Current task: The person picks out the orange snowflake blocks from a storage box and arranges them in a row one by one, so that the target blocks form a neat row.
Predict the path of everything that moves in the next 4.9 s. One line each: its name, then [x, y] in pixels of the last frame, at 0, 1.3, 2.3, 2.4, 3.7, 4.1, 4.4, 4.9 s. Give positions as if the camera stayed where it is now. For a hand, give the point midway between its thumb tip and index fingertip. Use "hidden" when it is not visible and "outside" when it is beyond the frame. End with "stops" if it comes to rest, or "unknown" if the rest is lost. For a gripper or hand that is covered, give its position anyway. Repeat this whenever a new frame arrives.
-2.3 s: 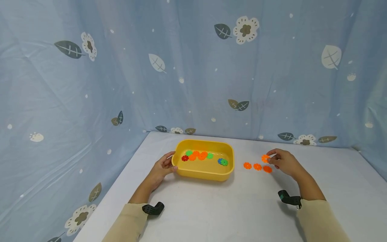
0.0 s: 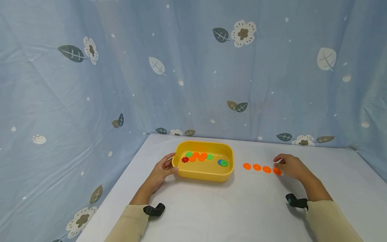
orange snowflake block: [201, 158] [201, 158] [200, 158] [200, 159] [201, 159] [202, 158] [205, 155] [213, 150]
right hand: [275, 166] [224, 151] [200, 158] [200, 158] [201, 161] [203, 158] [206, 156] [214, 151]

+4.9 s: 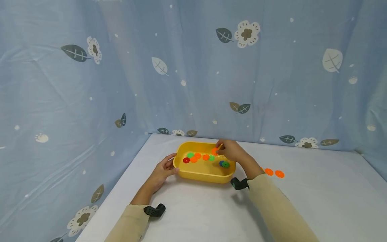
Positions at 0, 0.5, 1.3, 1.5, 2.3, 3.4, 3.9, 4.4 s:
orange snowflake block: [215, 151] [226, 150] [252, 155] [256, 155] [273, 159] [289, 172] [291, 175] [290, 176]
right hand: [216, 152] [227, 150] [254, 154] [258, 155] [276, 160] [294, 173] [295, 175] [291, 172]

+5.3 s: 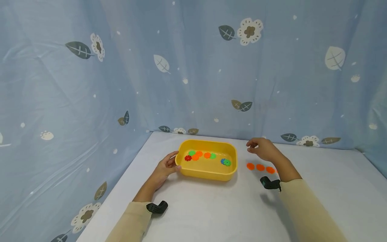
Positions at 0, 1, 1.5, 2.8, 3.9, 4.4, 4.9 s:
orange snowflake block: [207, 155] [207, 155] [207, 154] [210, 154] [224, 148] [239, 148] [252, 150]
right hand: [247, 149] [207, 157] [205, 157] [208, 158] [222, 150] [238, 149] [253, 151]

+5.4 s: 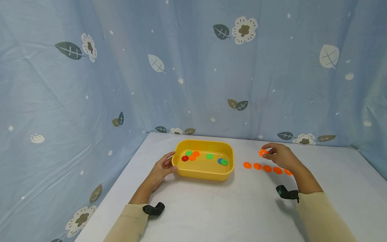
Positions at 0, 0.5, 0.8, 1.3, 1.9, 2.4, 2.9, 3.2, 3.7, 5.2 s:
orange snowflake block: [263, 153] [276, 158] [283, 160] [294, 163] [300, 171] stops
right hand: [262, 154] [276, 161] [284, 163] [295, 166] [303, 173] [302, 173] [303, 174] [302, 174] [301, 167] [228, 146]

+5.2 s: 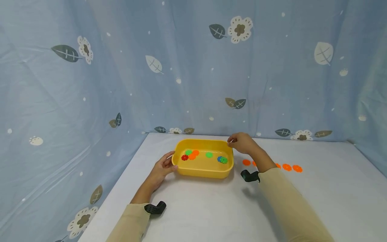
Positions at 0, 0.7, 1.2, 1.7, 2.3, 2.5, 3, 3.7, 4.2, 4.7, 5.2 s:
orange snowflake block: [192, 157] [192, 157] [191, 159] [194, 159] [194, 161] [195, 161] [195, 161] [202, 157] [212, 150] [224, 147] [236, 149]
right hand: [227, 145] [202, 153] [192, 161] [194, 165] [194, 163] [194, 163] [195, 162] [203, 157] [213, 151] [226, 146] [239, 148]

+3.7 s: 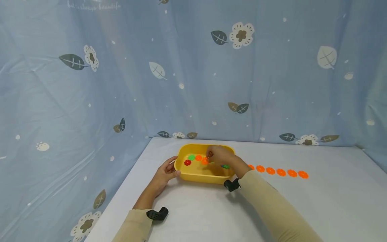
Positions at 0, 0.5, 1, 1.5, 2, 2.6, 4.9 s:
orange snowflake block: [205, 161] [215, 154] [226, 151] [239, 153] [257, 155] [273, 159] hidden
right hand: [206, 161] [216, 155] [228, 151] [242, 152] [259, 155] [277, 159] unknown

